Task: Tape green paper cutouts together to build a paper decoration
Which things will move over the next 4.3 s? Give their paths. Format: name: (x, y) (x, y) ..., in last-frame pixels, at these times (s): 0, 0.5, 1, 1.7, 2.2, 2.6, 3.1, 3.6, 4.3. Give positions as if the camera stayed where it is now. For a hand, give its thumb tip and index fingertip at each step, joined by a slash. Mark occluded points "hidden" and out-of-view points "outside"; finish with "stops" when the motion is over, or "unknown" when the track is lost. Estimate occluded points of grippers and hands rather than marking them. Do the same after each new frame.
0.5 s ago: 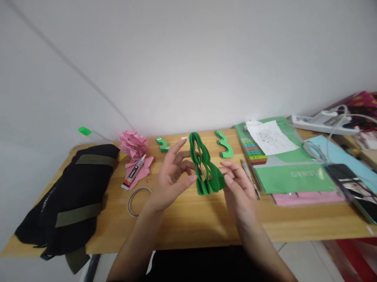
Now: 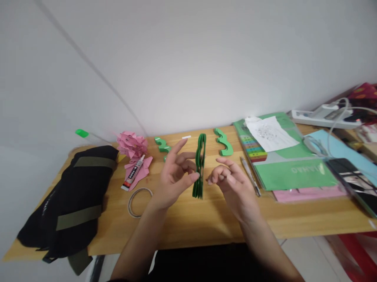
green honeycomb paper decoration: (200, 167) (205, 171) (208, 176) (208, 177) (209, 179) (210, 179) (202, 167) stops
narrow strip of white tape: (187, 137) (191, 137) (193, 138) (193, 138) (195, 139) (193, 139) (186, 136) (185, 135) (182, 134)
left hand: (200, 173)/(187, 139) (206, 183)/(192, 140) (206, 184)/(194, 141) (208, 184)/(194, 141) (207, 185)/(197, 142) (203, 180)/(195, 142) (203, 176)/(190, 139) (202, 175)/(187, 137) (194, 168)/(186, 137)
right hand: (227, 174)/(218, 161) (211, 176)/(212, 164) (210, 175)/(213, 167) (209, 175)/(213, 168) (210, 178)/(215, 168) (216, 174)/(218, 166) (203, 183)/(207, 183) (202, 189)/(206, 185) (217, 180)/(214, 179)

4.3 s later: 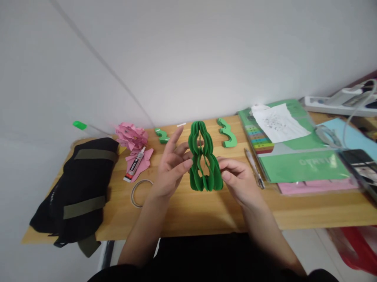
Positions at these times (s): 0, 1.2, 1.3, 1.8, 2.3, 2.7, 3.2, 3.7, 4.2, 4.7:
green honeycomb paper decoration: (204, 159) (207, 163) (207, 163) (210, 163) (216, 167) (215, 165) (215, 164) (207, 162) (206, 163) (200, 157)
narrow strip of white tape: (181, 124) (179, 125) (179, 125) (184, 126) (191, 128) (188, 126) (187, 127) (186, 128) (185, 128) (178, 128)
left hand: (195, 161)/(186, 127) (191, 166)/(182, 129) (191, 166)/(182, 130) (199, 166)/(188, 130) (204, 172)/(195, 133) (202, 170)/(195, 136) (199, 169)/(190, 132) (193, 160)/(189, 133) (193, 161)/(187, 133) (190, 161)/(179, 131)
right hand: (220, 173)/(216, 172) (230, 180)/(223, 178) (230, 181)/(223, 177) (226, 175)/(216, 177) (234, 169)/(227, 187) (239, 172)/(225, 185) (238, 164)/(224, 180) (233, 171)/(221, 180) (229, 167)/(218, 181) (217, 167)/(211, 173)

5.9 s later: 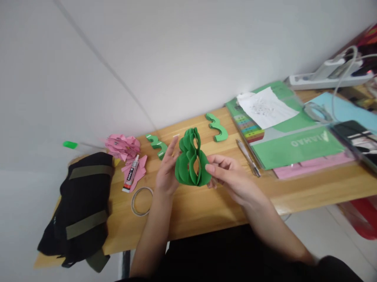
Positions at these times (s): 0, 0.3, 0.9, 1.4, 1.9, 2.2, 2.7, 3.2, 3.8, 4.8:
green honeycomb paper decoration: (192, 160) (189, 162) (207, 154) (202, 159) (199, 167) (193, 172) (194, 185) (194, 185) (199, 187) (175, 173)
wavy green paper cutout: hidden hidden hidden hidden hidden hidden hidden hidden (217, 128) (218, 148)
narrow strip of white tape: (176, 136) (175, 133) (169, 136) (179, 148) (176, 154) (171, 159) (178, 173) (180, 173) hidden hidden
left hand: (180, 154)/(178, 138) (180, 154)/(176, 135) (191, 164)/(171, 136) (204, 182)/(180, 148) (188, 178)/(178, 154) (188, 187)/(172, 161) (190, 199)/(178, 175) (187, 197)/(182, 175) (193, 183)/(192, 163) (182, 191)/(182, 173)
right hand: (204, 168)/(204, 169) (202, 175)/(203, 172) (204, 173)/(205, 172) (205, 178)/(204, 183) (203, 181)/(205, 187) (198, 184)/(201, 188) (207, 186)/(206, 185) (207, 178)/(205, 175) (217, 130)/(222, 130) (214, 155)/(219, 148)

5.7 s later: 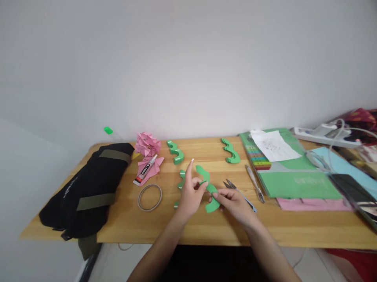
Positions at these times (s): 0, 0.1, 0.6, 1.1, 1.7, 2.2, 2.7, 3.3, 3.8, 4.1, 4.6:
wavy green paper cutout: (212, 193) (214, 188) (227, 182) (243, 170) (229, 185) (211, 200) (209, 198) stops
wavy green paper cutout: (204, 176) (210, 176) (216, 183) (218, 173) (208, 159) stops
narrow strip of white tape: (193, 160) (190, 159) (207, 167) (208, 158) (199, 151) (203, 193) (210, 200) (213, 217) (211, 188) (203, 181) (201, 179)
left hand: (205, 183)/(189, 162) (207, 183)/(189, 160) (220, 199)/(204, 169) (217, 185)/(205, 159) (206, 174)/(199, 152) (201, 211)/(204, 196) (208, 220)/(212, 203) (202, 219)/(205, 217) (199, 202)/(202, 197) (204, 199)/(204, 190) (204, 200)/(204, 188)
right hand: (211, 193)/(211, 202) (214, 189)/(216, 200) (226, 178)/(223, 191) (246, 173)/(241, 179) (232, 191)/(229, 189) (216, 197)/(214, 198) (212, 200)/(215, 202) (216, 215)/(219, 221) (213, 188)/(217, 193) (204, 179)/(208, 186) (203, 180)/(205, 186)

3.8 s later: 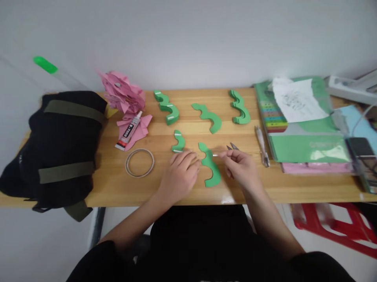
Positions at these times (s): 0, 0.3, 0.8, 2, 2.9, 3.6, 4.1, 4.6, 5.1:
thin roll of white tape: (140, 163) (140, 163) (140, 163) (140, 163) (133, 163) (174, 176) (186, 198) (200, 213) (204, 199)
blue thread snips: (237, 151) (237, 151) (237, 151) (237, 151) (237, 151) (237, 151) (237, 151) (237, 151) (250, 158)
narrow strip of white tape: (216, 155) (204, 147) stops
left hand: (198, 169)/(201, 164) (203, 165)/(204, 155) (204, 166)/(204, 153) (203, 162)/(201, 148) (165, 151)/(165, 150) (170, 204)/(171, 205) (190, 217)/(191, 206) (208, 219)/(209, 197) (214, 199)/(212, 172)
right hand: (217, 155)/(220, 160) (206, 144)/(209, 151) (204, 144)/(205, 150) (203, 145)/(204, 151) (210, 146)/(213, 145) (191, 193)/(184, 179) (207, 202)/(209, 206) (240, 166)/(243, 154) (247, 164)/(247, 166)

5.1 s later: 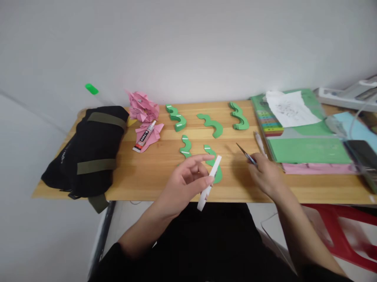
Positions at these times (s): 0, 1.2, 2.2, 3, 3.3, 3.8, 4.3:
thin roll of white tape: (207, 187) (213, 172) (206, 173) (203, 171) stops
blue thread snips: (249, 157) (232, 169) (234, 173) (234, 183) (234, 185) (233, 188) (232, 189)
rectangular piece of white tape: hidden (223, 155) (222, 160) (215, 171) (215, 173) (214, 181) (213, 179)
left hand: (214, 179)/(213, 160) (213, 183)/(209, 148) (207, 180)/(204, 157) (209, 171)/(214, 173) (211, 171)/(214, 176) (212, 178)/(211, 181) (212, 179)/(212, 182)
right hand: (247, 163)/(247, 165) (237, 165)/(237, 186) (239, 173)/(233, 183) (236, 187)/(237, 182) (235, 189)/(239, 182) (233, 192)/(236, 186) (233, 193)/(234, 186)

